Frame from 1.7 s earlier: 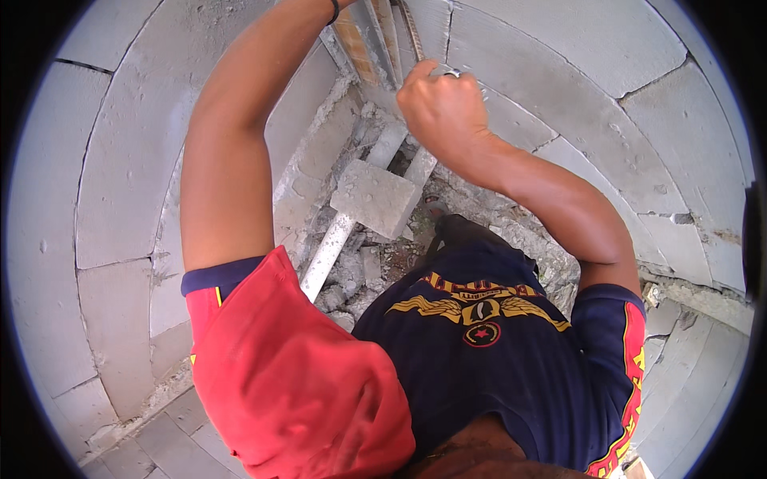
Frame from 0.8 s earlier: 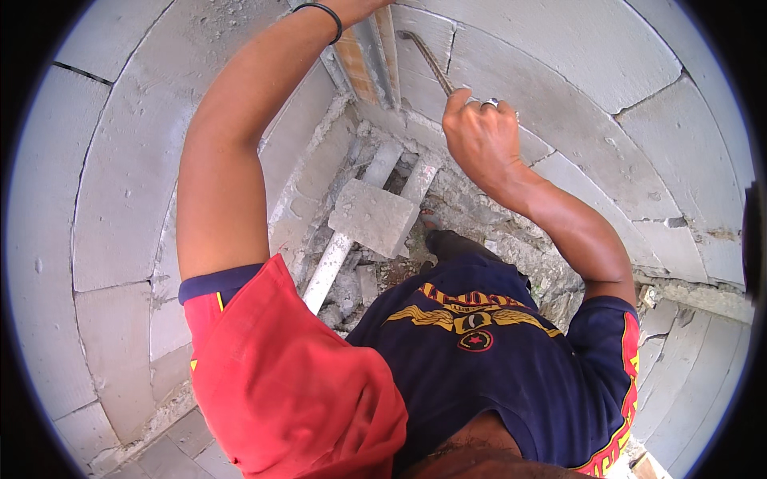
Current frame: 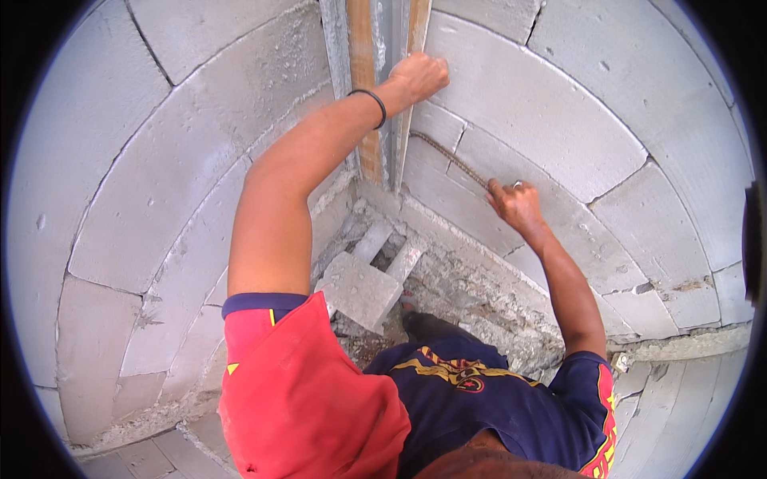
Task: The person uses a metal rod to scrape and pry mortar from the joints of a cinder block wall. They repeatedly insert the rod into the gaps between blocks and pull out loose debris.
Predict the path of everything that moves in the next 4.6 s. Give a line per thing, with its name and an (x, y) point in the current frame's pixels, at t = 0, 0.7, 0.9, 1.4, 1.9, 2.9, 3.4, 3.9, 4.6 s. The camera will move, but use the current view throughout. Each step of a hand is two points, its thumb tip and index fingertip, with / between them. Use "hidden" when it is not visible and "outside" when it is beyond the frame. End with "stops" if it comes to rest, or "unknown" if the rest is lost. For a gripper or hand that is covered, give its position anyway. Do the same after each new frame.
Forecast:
ribbed steel pry bar: (467, 170) (462, 178) (458, 181) (581, 48) (566, 13) (563, 46) hidden hidden (424, 194)
long gray metal channel strip: (388, 36) (388, 36) outside outside outside (347, 24) (218, 245) (215, 283) (250, 168)
bunch of metal nails: hidden hidden (367, 28) (377, 29) (364, 29) (332, 30) hidden hidden (259, 198)
left hand: (432, 76)/(424, 76) (407, 31)/(361, 24) (393, 32)/(360, 25) (402, 31)/(374, 20) (400, 32)/(374, 21) (359, 30)/(316, 27) (255, 237)/(237, 227) (240, 271)/(216, 252) (276, 166)/(251, 160)
right hand: (491, 196)/(494, 185) (481, 209)/(482, 193) (470, 225)/(473, 205) (583, 105)/(597, 103) (567, 46)/(588, 57) (553, 52)/(569, 47) (562, 50)/(580, 59) (565, 87)/(583, 95) (442, 215)/(446, 211)

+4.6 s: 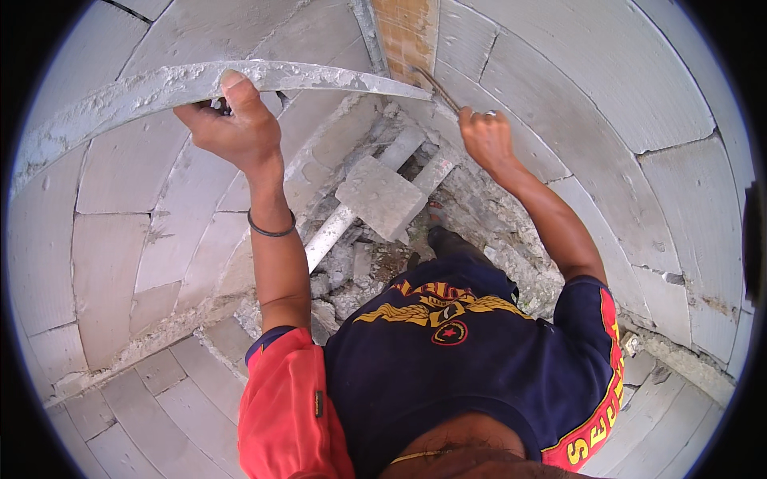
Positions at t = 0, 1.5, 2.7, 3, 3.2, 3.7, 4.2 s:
ribbed steel pry bar: (448, 99) (452, 150) (399, 184) (475, 123) (486, 90) (499, 82) (501, 79)
long gray metal channel strip: (204, 81) (155, 116) (293, 342) (156, 361) stops
bunch of metal nails: (222, 108) (128, 154) hidden hidden hidden hidden hidden
left hand: (232, 73)/(216, 72) (127, 118)/(131, 119) (327, 321)/(335, 329) (356, 216)/(355, 220) (419, 131)/(420, 141) (440, 19)/(423, 16) outside
right hand: (468, 125)/(473, 121) (469, 160)/(476, 161) (424, 197)/(428, 194) (492, 155)/(499, 142) (501, 126)/(505, 115) (512, 124)/(522, 116) (528, 120)/(535, 114)

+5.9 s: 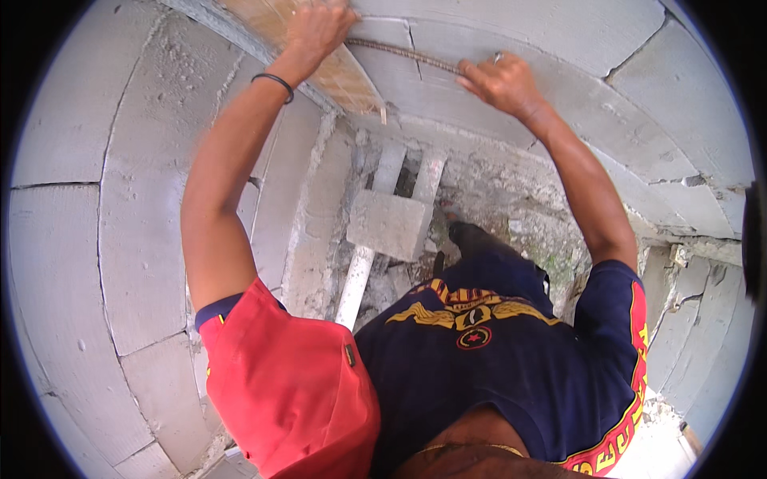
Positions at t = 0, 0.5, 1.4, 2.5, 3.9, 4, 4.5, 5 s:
ribbed steel pry bar: (425, 60) outside outside outside hidden (88, 36) (107, 50) (133, 52)
right hand: (461, 81)/(467, 68) (530, 84)/(557, 67) outside outside (114, 24)/outside (112, 33)/outside (133, 12)/(136, 6) (150, 11)/(150, 6)

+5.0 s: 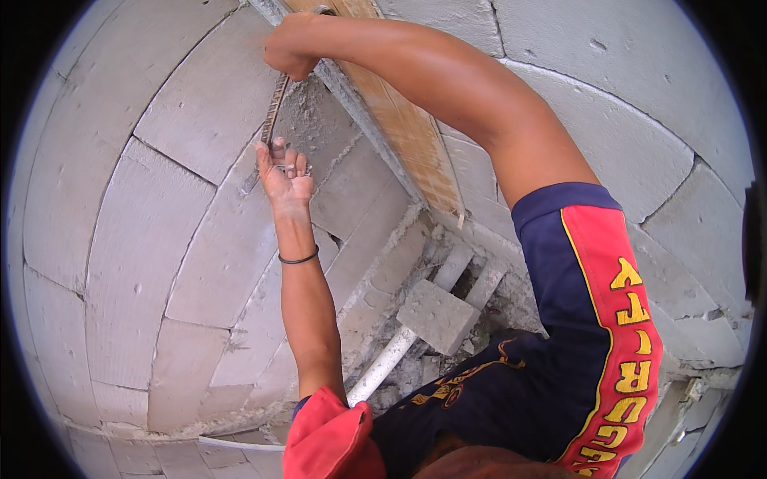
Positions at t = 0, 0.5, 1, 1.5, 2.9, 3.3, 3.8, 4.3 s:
ribbed steel pry bar: (278, 96) (289, 99) (275, 85) (270, 122) hidden (111, 117) (145, 118) (174, 120)
bunch of metal nails: (291, 169) (305, 165) hidden hidden (340, 50) (330, 51) (340, 37) (357, 50)
left hand: (253, 146)/(271, 139) (268, 146)/(287, 139) (249, 122)/(263, 123) (255, 139)/(281, 139) (358, 39)/(352, 34) (334, 28)/(334, 28) (349, 24)/(349, 27) (373, 36)/(359, 37)
right hand: (300, 67)/(299, 61) (312, 71)/(313, 63) (289, 68)/(295, 52) (292, 111)/(250, 112) (189, 39)/(203, 34) (104, 118)/(131, 91) (110, 67)/(157, 46) (199, 93)/(214, 77)

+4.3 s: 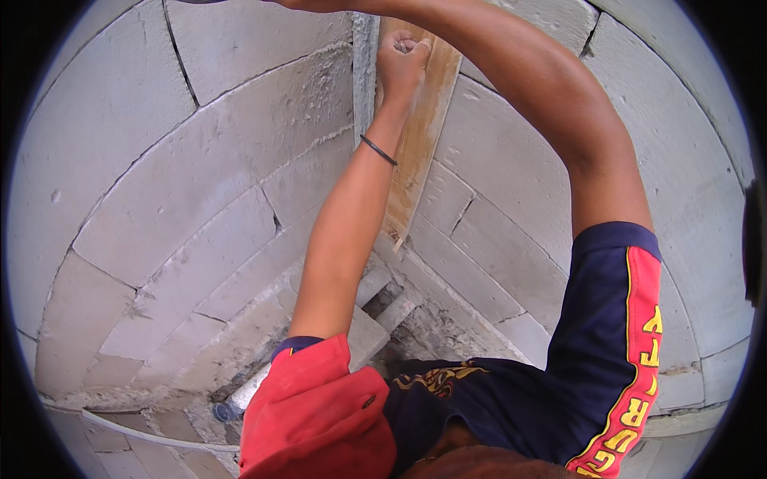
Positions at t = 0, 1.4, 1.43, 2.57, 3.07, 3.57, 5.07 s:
ribbed steel pry bar: (210, 1) hidden hidden (505, 228) (468, 273) (440, 279) (468, 229)
bunch of metal nails: (404, 47) (400, 32) (402, 30) hidden (368, 10) (286, 38) hidden
left hand: (428, 44)/(413, 37) (411, 22)/(409, 25) (412, 20)/(410, 24) (392, 5)/(387, 5) outside/(394, 14) (276, 60)/(286, 79) (452, 235)/(452, 247)

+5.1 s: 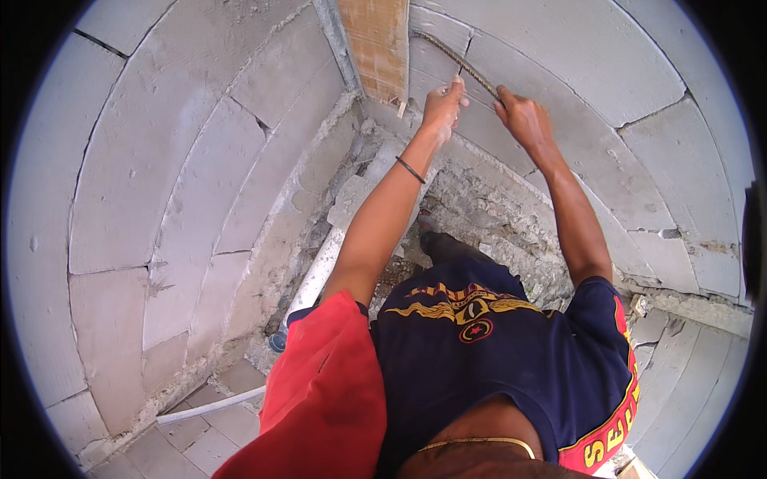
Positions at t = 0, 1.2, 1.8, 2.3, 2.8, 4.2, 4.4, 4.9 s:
ribbed steel pry bar: (475, 74) (477, 29) hidden hidden hidden hidden hidden hidden
left hand: (458, 83)/(461, 96) (382, 122)/(386, 134) unknown
right hand: (496, 108)/(500, 96) (495, 92)/(502, 70) unknown

